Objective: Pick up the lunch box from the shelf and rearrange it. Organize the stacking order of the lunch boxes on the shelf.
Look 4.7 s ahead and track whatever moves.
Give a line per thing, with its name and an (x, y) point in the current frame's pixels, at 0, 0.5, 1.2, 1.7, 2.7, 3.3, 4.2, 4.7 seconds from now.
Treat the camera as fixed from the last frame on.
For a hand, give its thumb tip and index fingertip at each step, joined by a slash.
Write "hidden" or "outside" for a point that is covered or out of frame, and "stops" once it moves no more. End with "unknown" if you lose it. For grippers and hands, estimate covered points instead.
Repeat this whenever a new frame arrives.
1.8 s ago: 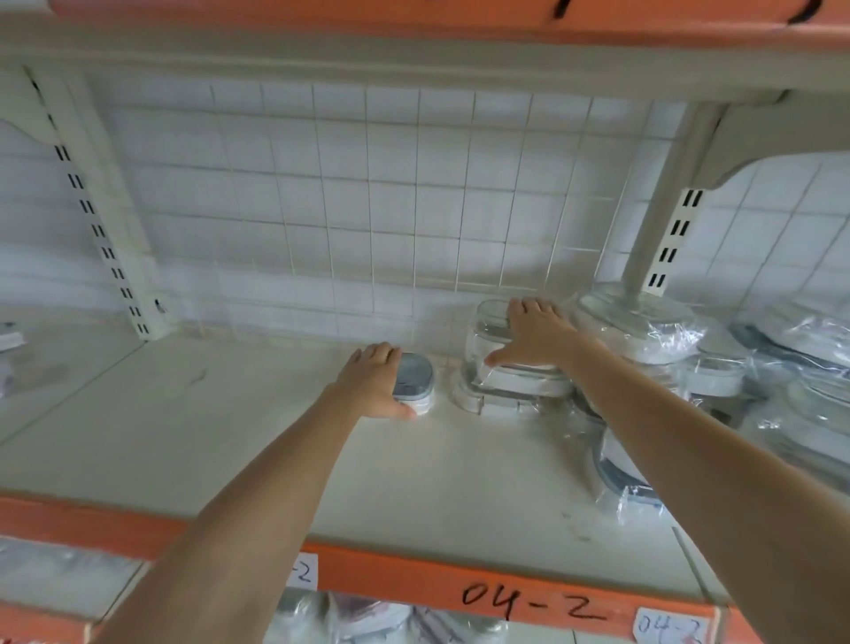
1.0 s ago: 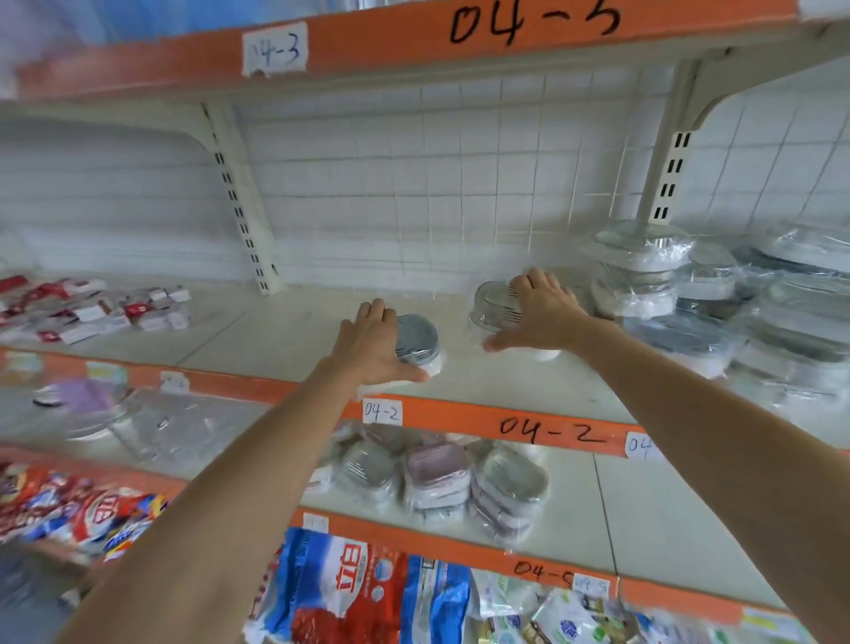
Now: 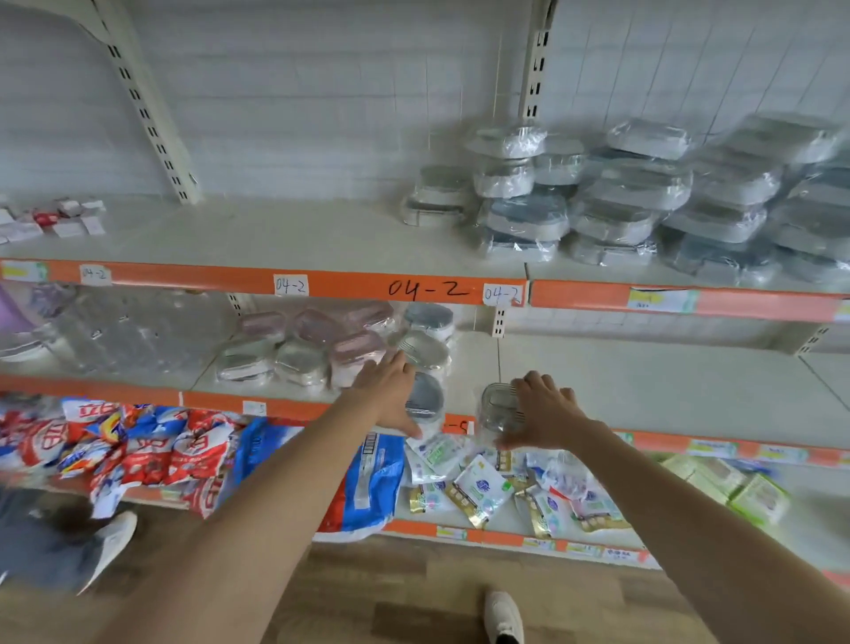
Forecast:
blue-lidded lunch box: (412, 401) (495, 397) (491, 355) (489, 361) stops
green-lidded lunch box: (511, 412) (557, 408) (540, 358) (543, 360) stops
wrapped green-lidded lunch box: (503, 177) (503, 177) (503, 177) (503, 177) (503, 177) (503, 177) (492, 172) (456, 227)
wrapped green-lidded lunch box: (505, 139) (505, 139) (505, 139) (505, 139) (505, 139) (505, 139) (522, 129) (527, 187)
left hand: (424, 433)/(410, 362) (509, 423)/(486, 386) (503, 370)/(483, 335) (499, 387)/(488, 361) (481, 326)/(466, 319) (529, 175)/(496, 168) (521, 177)/(472, 158) (482, 253)/(430, 211)
right hand: (492, 445)/(513, 387) (538, 424)/(562, 398) (523, 371)/(547, 344) (526, 384)/(542, 360) (546, 349)/(549, 318) (549, 191)/(560, 162) (512, 136)/(540, 114) (511, 208)/(543, 171)

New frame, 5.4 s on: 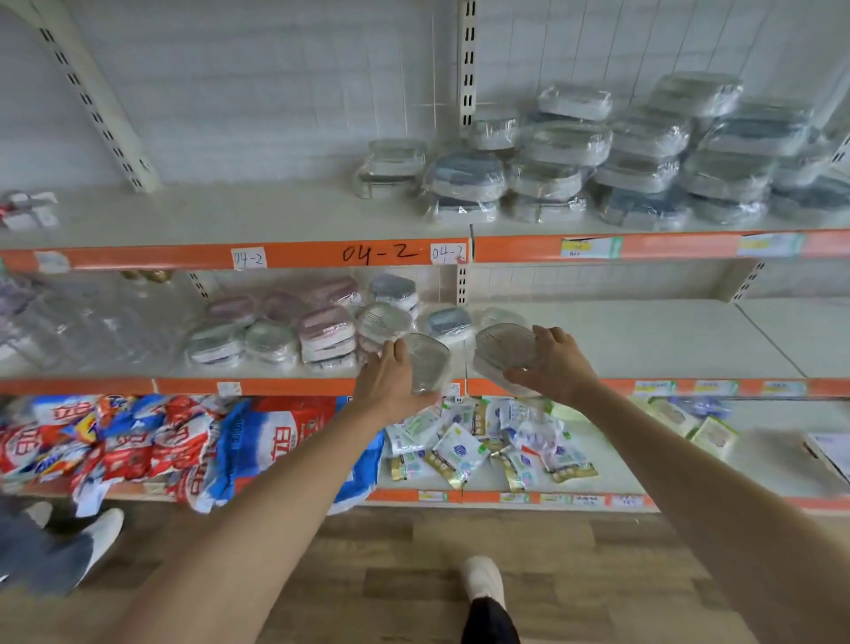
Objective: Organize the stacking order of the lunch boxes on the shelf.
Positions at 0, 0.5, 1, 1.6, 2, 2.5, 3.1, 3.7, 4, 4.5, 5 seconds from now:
wrapped green-lidded lunch box: (418, 363) (445, 345) (455, 313) stops
wrapped green-lidded lunch box: (509, 352) (517, 346) (502, 313) stops
left hand: (442, 390)/(402, 336) (464, 362)/(431, 330) (470, 325)/(441, 300) (455, 347)/(441, 319) (448, 376)/(434, 369) (423, 284)/(409, 286) (407, 182)/(391, 186) (418, 154)/(410, 140) (412, 167)/(395, 136) (413, 177)/(391, 138) (404, 180)/(364, 153)
right hand: (505, 370)/(534, 327) (511, 360)/(535, 334) (496, 325)/(518, 301) (497, 336)/(507, 314) (501, 361)/(502, 342) (496, 279)/(499, 253) (456, 174)/(470, 145) (445, 193)/(464, 162) (445, 195)/(466, 162) (443, 192)/(466, 159) (445, 186)/(471, 156)

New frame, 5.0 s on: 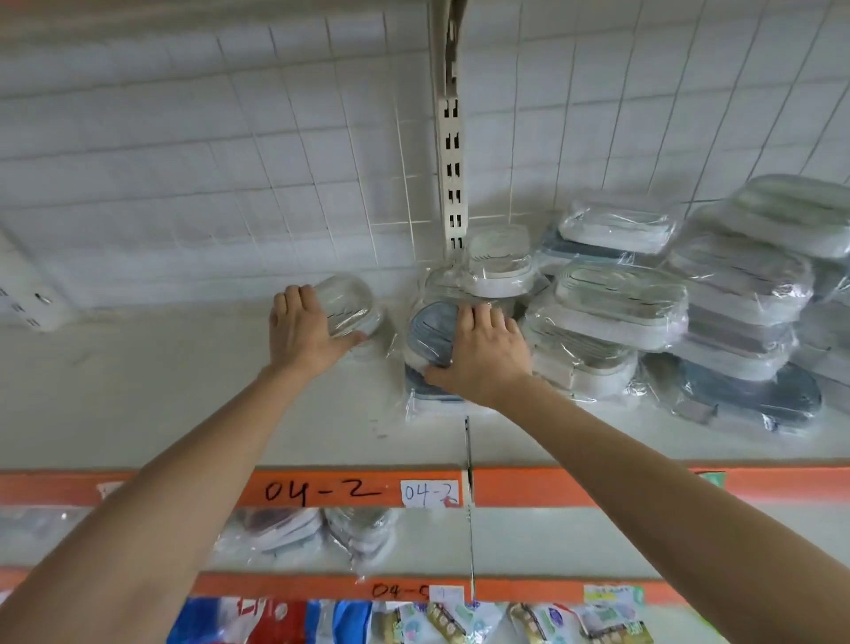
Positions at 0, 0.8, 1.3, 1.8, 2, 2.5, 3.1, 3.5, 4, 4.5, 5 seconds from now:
green-lidded lunch box: (335, 309) (308, 491) outside (460, 583) (460, 555) (457, 526) (454, 539) stops
wrapped blue-lidded lunch box: (449, 339) (447, 462) outside (542, 588) (527, 558) (518, 525) (526, 542) stops
left hand: (367, 335)/(311, 298) (348, 534)/(268, 465) outside/(351, 622) (482, 616)/(446, 552) (477, 580)/(447, 522) (468, 553)/(442, 499) (439, 634)/(428, 618) outside (355, 448)/(351, 427) (344, 366)/(339, 335) (345, 356)/(359, 292)
right hand: (424, 363)/(462, 307) (415, 511)/(463, 408) outside/(533, 622) (524, 623)/(544, 556) (510, 581)/(531, 528) (505, 551)/(523, 495) outside/(517, 607) outside (441, 441)/(456, 376) (417, 408)/(443, 335) (419, 407)/(437, 336)

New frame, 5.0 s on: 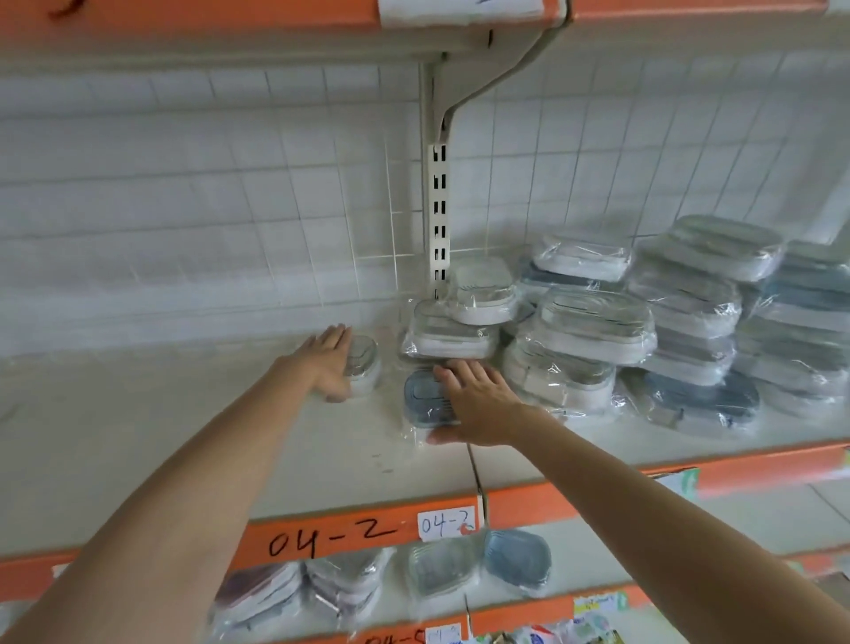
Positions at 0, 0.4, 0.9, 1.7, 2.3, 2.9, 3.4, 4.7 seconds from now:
green-lidded lunch box: (345, 363) (347, 369) (341, 399) (337, 567) outside (446, 546) (446, 551) (439, 555)
wrapped blue-lidded lunch box: (442, 400) (435, 395) (430, 400) (484, 531) outside (514, 538) (521, 545) (519, 546)
left hand: (336, 390)/(345, 323) (370, 403)/(341, 345) (377, 426)/(322, 378) outside/(301, 527) outside/(417, 603) (462, 576)/(442, 515) (454, 589)/(442, 553) (434, 359)/(407, 334)
right hand: (422, 435)/(432, 363) (410, 429)/(434, 357) (418, 434)/(433, 366) (467, 624)/(487, 490) outside/(557, 629) (507, 567)/(510, 509) (509, 585)/(509, 532) (492, 317)/(503, 278)

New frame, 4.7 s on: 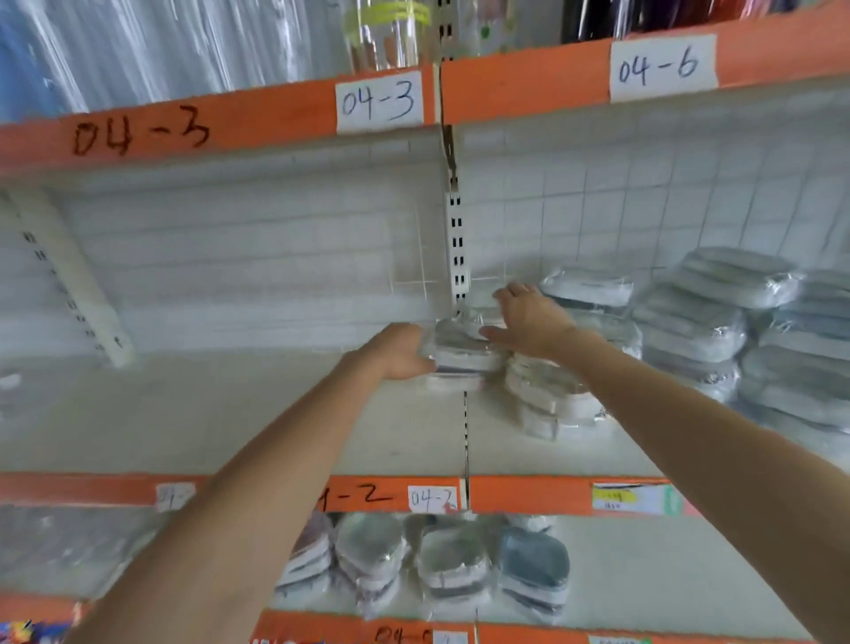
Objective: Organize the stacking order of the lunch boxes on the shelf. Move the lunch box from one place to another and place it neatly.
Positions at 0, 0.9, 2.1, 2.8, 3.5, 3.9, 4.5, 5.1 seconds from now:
wrapped gray-green lunch box: (462, 345) (469, 350) (306, 391) (301, 396) (271, 550) outside (457, 504) (462, 483)
wrapped green-lidded lunch box: (498, 312) (495, 321) (371, 400) (375, 406) (398, 494) outside (530, 500) (522, 475)
left hand: (435, 361)/(419, 341) (467, 363)/(455, 319) (331, 405)/(291, 368) (335, 412)/(277, 389) (302, 590)/(245, 506) outside/(334, 615) (478, 528)/(435, 482) (480, 502)/(450, 456)
right hand: (481, 327)/(498, 297) (455, 313)/(508, 289) (363, 428)/(368, 365) (352, 434)/(381, 372) (366, 555)/(414, 457) outside/(513, 611) (511, 528)/(540, 478) (503, 492)/(525, 454)

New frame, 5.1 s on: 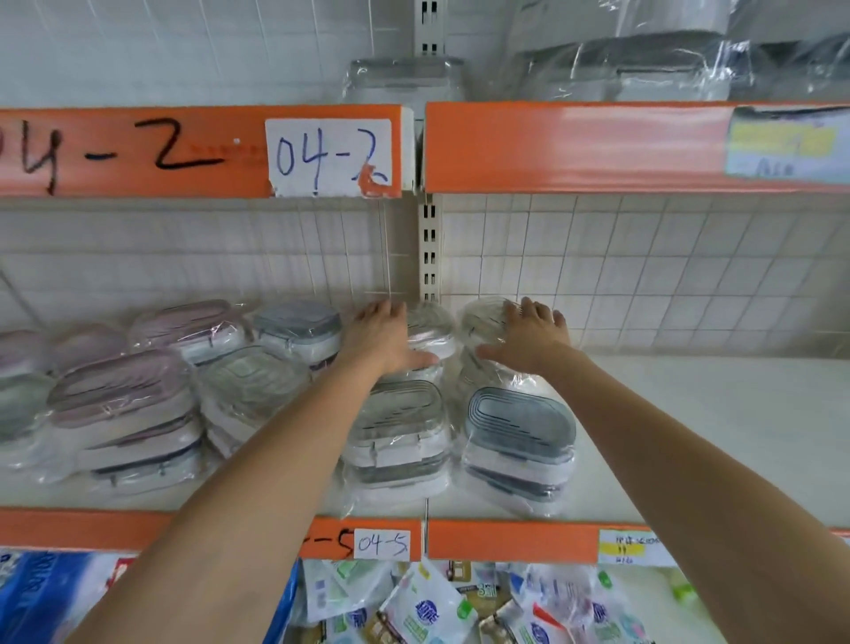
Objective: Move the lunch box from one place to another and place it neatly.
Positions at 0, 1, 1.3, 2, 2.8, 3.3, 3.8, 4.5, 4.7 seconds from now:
wrapped gray-green lunch box: (414, 335) (390, 312) stops
wrapped green-lidded lunch box: (502, 331) (518, 299) stops
mauve-lidded lunch box: (405, 81) (405, 81) (405, 81) (405, 81) (426, 95) (392, 44) (272, 49) (346, 423) (392, 403)
large green-lidded lunch box: outside outside outside outside outside outside outside (592, 467) (546, 425)
left hand: (439, 357)/(398, 301) (293, 535)/(272, 499) (248, 15)/(211, 98) (442, 35)/(433, 31) (472, 110)/(417, 75) (438, 59)/(380, 2) (331, 100)/outside (385, 494)/(331, 343) (421, 438)/(380, 345)
right hand: (475, 345)/(508, 300) (491, 522)/(488, 437) outside outside outside outside outside (510, 514)/(569, 384) (501, 445)/(547, 370)

